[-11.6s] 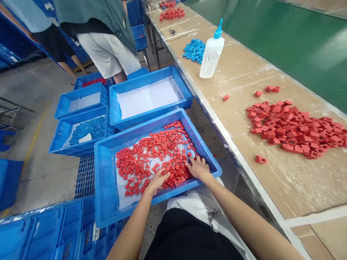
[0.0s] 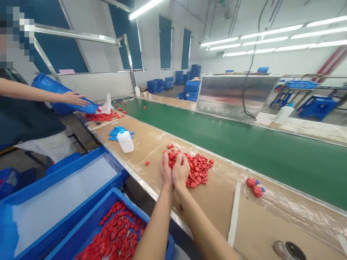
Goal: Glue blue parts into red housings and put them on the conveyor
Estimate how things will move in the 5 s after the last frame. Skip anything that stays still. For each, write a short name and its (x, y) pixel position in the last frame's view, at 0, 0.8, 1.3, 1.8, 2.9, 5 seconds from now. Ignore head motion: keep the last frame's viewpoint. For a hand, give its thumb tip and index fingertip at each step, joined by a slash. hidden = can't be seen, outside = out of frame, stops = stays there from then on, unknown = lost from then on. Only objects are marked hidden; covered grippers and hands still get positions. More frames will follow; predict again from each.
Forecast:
left hand: (171, 151)/(176, 150) (171, 165)/(170, 157) outside outside outside outside
right hand: (180, 156)/(175, 155) (193, 175)/(196, 163) (178, 194)/(188, 178) outside outside outside

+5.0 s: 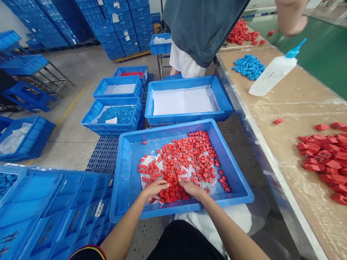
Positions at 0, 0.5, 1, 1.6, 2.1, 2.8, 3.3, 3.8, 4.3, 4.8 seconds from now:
handful of red housings: (172, 190) (173, 192) (174, 191) (171, 191) (169, 192) (155, 187) (140, 182) (201, 137) outside hidden
left hand: (171, 184)/(170, 185) (173, 188)/(170, 186) (172, 186)/(170, 185) (168, 184)/(167, 184) (168, 182)/(168, 185) (153, 176)/(155, 175) (137, 178)/(141, 177) (211, 128)/(208, 129) outside outside

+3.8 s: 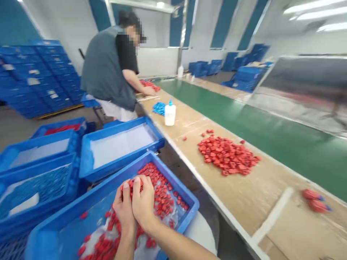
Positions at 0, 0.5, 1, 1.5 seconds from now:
handful of red housings: (132, 187) (237, 137) hidden hidden
left hand: (138, 175)/(140, 174) (238, 131)/(239, 132) (221, 146)/(219, 137) outside
right hand: (140, 179)/(135, 185) (249, 133)/(240, 136) (246, 146)/(248, 138) outside

